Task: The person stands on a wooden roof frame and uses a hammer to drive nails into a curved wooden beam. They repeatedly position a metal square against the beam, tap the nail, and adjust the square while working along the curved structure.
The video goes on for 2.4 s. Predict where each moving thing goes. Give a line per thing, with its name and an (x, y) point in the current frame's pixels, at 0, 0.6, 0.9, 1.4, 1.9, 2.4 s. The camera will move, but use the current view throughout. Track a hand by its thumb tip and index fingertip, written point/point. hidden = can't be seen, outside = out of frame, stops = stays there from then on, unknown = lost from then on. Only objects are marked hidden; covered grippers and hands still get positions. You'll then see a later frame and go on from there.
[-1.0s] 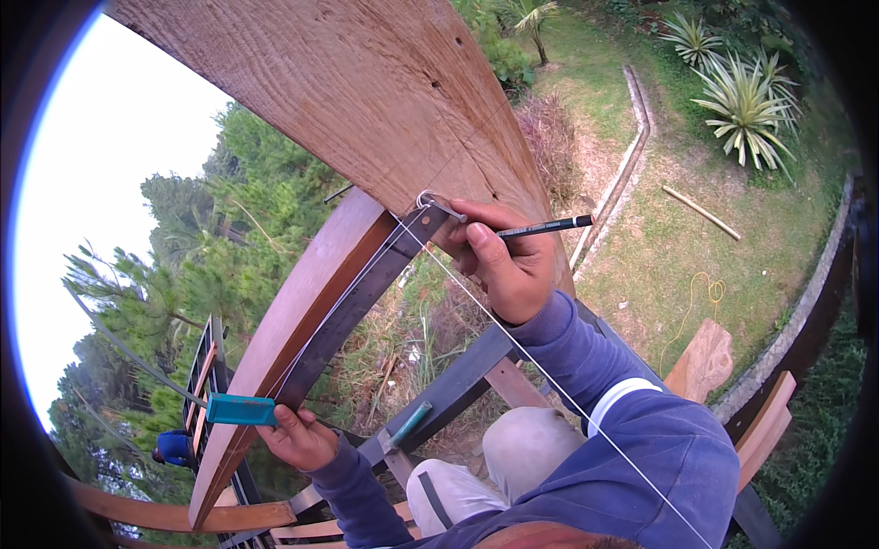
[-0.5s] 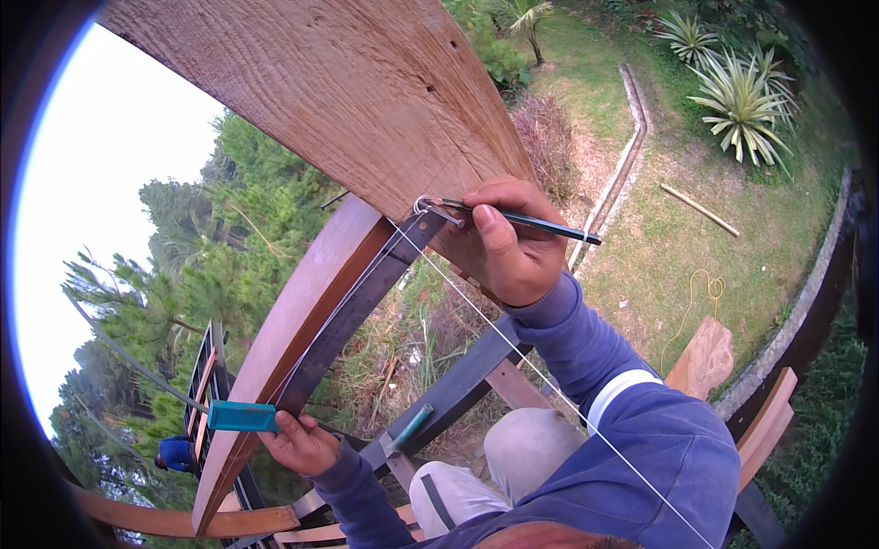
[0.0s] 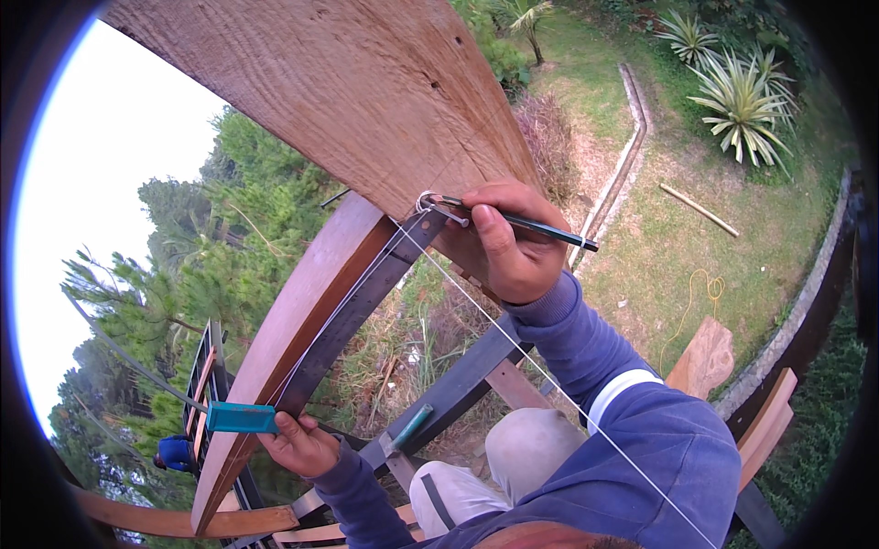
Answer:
metal try square with teal handle: (327, 346) (328, 347) (360, 423) (365, 459) (381, 467) (368, 470)
dark pencil: (525, 224) (524, 221) (553, 265) (553, 222) (645, 170) (429, 437)
left hand: (274, 412)/(267, 404) (277, 410)/(264, 400) (321, 445)/(309, 432) (352, 464)/(347, 467) (369, 466)/(365, 468) (347, 468)/(354, 467)
right hand: (478, 211)/(470, 199) (478, 210)/(471, 199) (524, 246)/(521, 222) (507, 195)/(524, 184) (655, 165)/(644, 144) (440, 458)/(417, 431)

